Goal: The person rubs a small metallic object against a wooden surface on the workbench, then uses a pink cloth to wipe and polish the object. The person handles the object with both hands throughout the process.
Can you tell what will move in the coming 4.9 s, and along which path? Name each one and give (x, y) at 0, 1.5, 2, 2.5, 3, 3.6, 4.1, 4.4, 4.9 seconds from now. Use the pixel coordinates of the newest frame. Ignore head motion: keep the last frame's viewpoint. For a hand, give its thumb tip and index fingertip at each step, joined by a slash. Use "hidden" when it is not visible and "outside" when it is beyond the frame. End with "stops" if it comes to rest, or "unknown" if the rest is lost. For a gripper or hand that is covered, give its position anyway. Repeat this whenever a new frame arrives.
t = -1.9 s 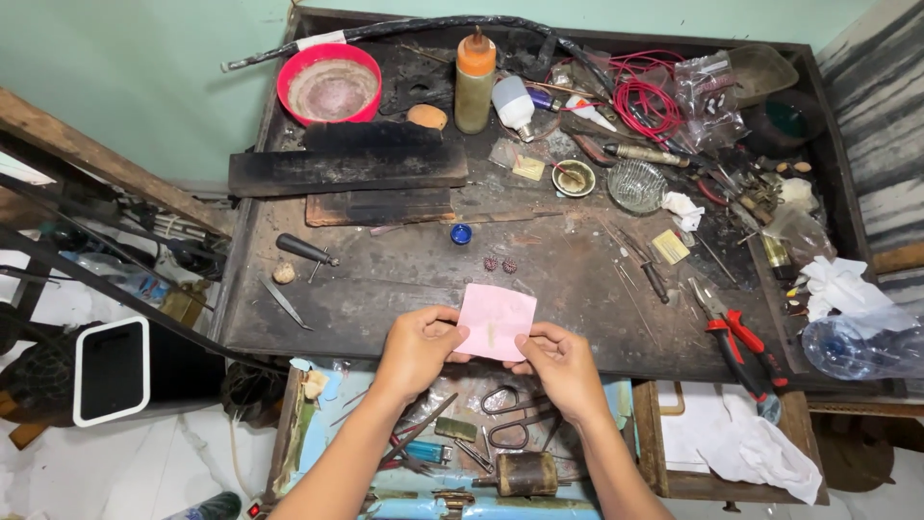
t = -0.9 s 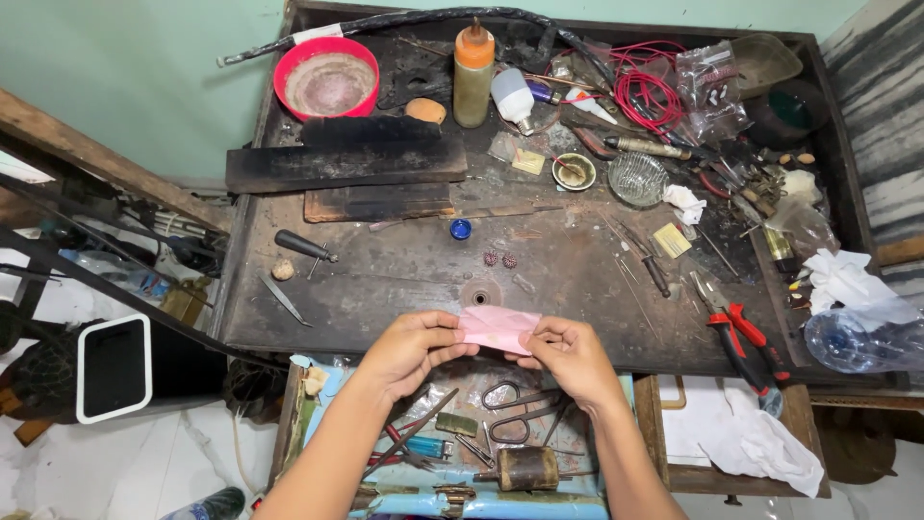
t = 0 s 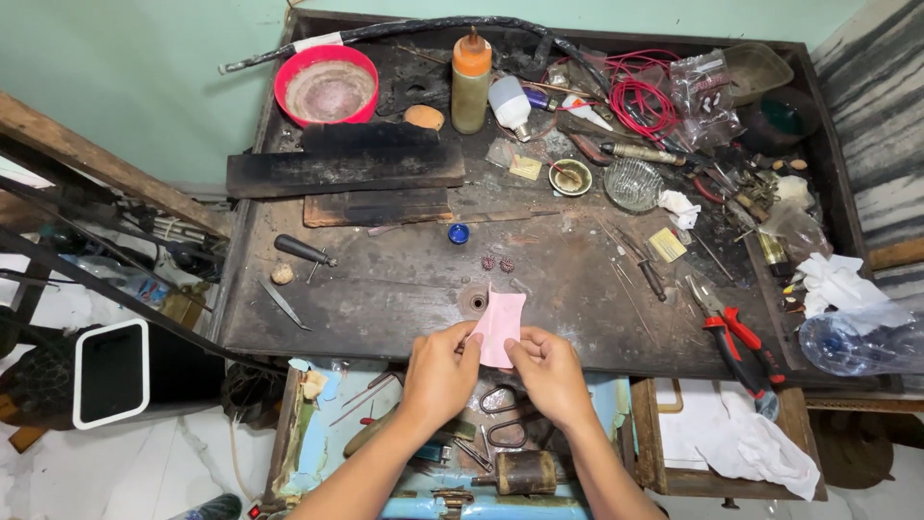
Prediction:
left hand: (480, 339)/(488, 328) (476, 326)/(478, 318) (462, 335)/(460, 330) (462, 345)/(465, 334) (464, 344)/(469, 338) (474, 337)/(485, 340) (489, 346)/(489, 350) (485, 341)/(486, 351) (484, 336)/(485, 349)
right hand: (507, 343)/(503, 335) (512, 341)/(503, 340) (510, 340)/(512, 332) (516, 341)/(521, 308) (523, 353)/(521, 342) (506, 349)/(495, 348) (506, 350)/(495, 357) (506, 348)/(495, 352) (505, 341)/(498, 350)

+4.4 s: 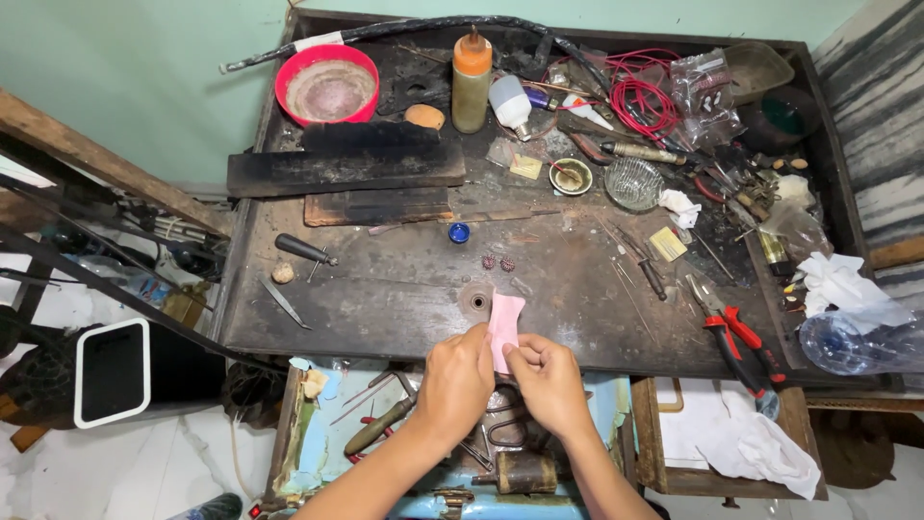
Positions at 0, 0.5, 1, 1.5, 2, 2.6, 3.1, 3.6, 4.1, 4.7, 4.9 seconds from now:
left hand: (486, 340)/(487, 350) (485, 335)/(486, 348) (482, 331)/(483, 352) (477, 331)/(481, 346) (463, 335)/(465, 325) (464, 335)/(466, 327) (473, 330)/(480, 330) (481, 336)/(477, 354) (482, 332)/(483, 347) (470, 331)/(476, 329) (464, 338)/(468, 330)
right hand: (507, 347)/(496, 351) (506, 340)/(499, 349) (506, 338)/(501, 350) (510, 337)/(505, 345) (511, 336)/(517, 317) (519, 342)/(520, 335) (498, 345)/(495, 337) (505, 346)/(498, 342) (508, 344)/(500, 341) (516, 345)/(515, 340) (520, 346)/(520, 341)

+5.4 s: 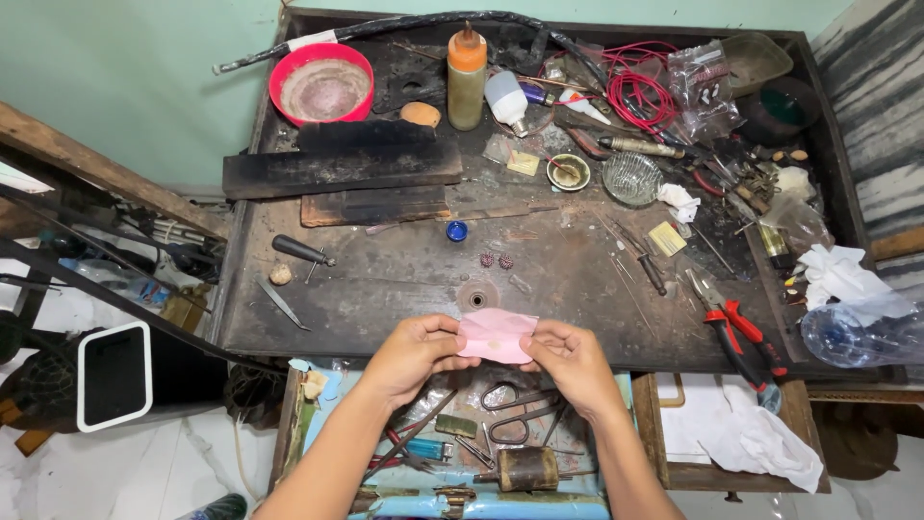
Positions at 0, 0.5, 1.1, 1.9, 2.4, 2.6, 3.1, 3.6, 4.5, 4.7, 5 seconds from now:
left hand: (465, 342)/(471, 332) (476, 332)/(482, 328) (481, 334)/(480, 349) (481, 339)/(487, 338) (481, 338)/(484, 345) (484, 337)/(486, 344) (473, 332)/(476, 323) (469, 336)/(476, 331) (484, 343)/(487, 356) stops
right hand: (520, 341)/(517, 328) (510, 335)/(503, 335) (504, 345)/(493, 347) (502, 345)/(496, 345) (502, 343)/(499, 349) (503, 342)/(500, 345) (516, 342)/(513, 331) (520, 343)/(517, 340) (506, 349)/(499, 349) stops

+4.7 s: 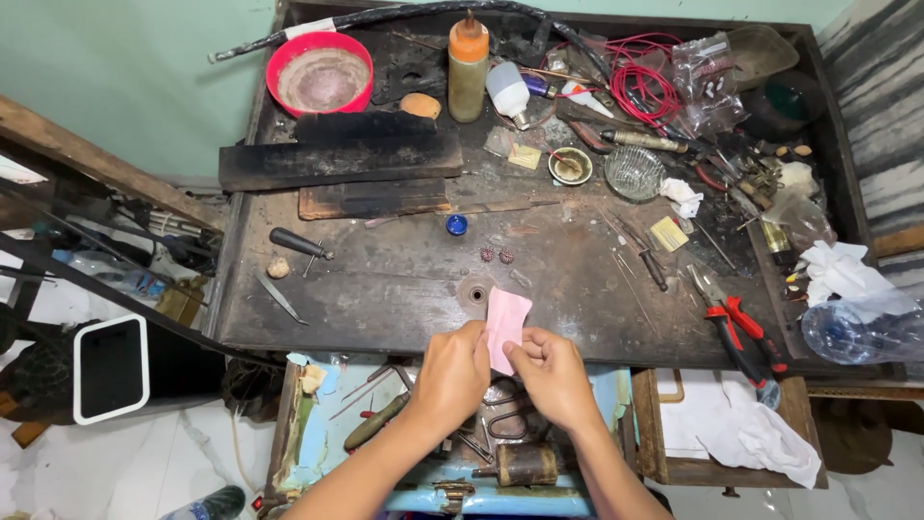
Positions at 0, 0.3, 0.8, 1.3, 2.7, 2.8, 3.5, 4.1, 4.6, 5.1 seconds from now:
pink paper square: (505, 328) (506, 328) (504, 326) (492, 320) (503, 328) (503, 327) (508, 325) (499, 320) (498, 330) (497, 287)
left hand: (482, 337)/(482, 352) (483, 336)/(487, 351) (481, 335)/(481, 352) (463, 327)/(471, 319) (479, 336)/(485, 343) (479, 338)/(484, 339) (480, 335)/(483, 351) (468, 325)/(480, 324) (467, 332)/(472, 322) (470, 306)/(471, 295)
right hand: (506, 345)/(497, 343) (506, 343)/(497, 339) (506, 342)/(498, 339) (513, 337)/(508, 329) (506, 344)/(501, 348) (507, 343)/(501, 347) (509, 342)/(501, 341) (515, 339)/(513, 336) (520, 333)/(521, 317) (566, 260)/(570, 245)

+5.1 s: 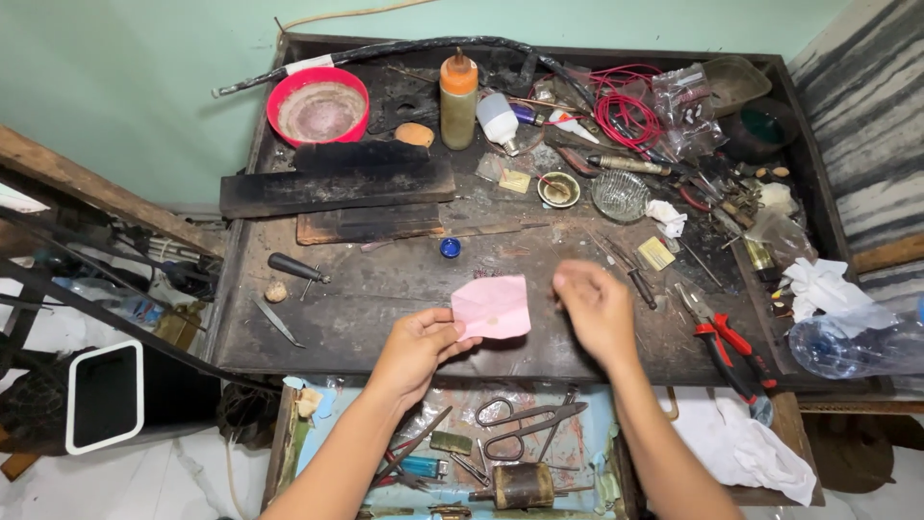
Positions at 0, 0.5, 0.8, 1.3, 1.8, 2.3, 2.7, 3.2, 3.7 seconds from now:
pink paper square: (491, 308) (445, 312) (433, 313) (475, 320) (492, 317) (502, 317) stops
small stained ceramic cup: (559, 189) (556, 190) (534, 218) (513, 333) stops
left hand: (465, 326)/(466, 315) (421, 338)/(425, 328) (409, 340)/(415, 330) (447, 335)/(449, 325) (458, 327)/(463, 318) (464, 320)/(475, 315) (472, 319)/(482, 317) (476, 323)/(486, 321) (474, 329)/(488, 326)
right hand: (558, 280)/(561, 265) (543, 207)/(563, 151) (523, 242)/(549, 181) (516, 368)/(519, 290) (501, 358)/(532, 319) (510, 347)/(527, 326) (513, 342)/(523, 331) (517, 342)/(522, 333) (518, 340)/(516, 335)

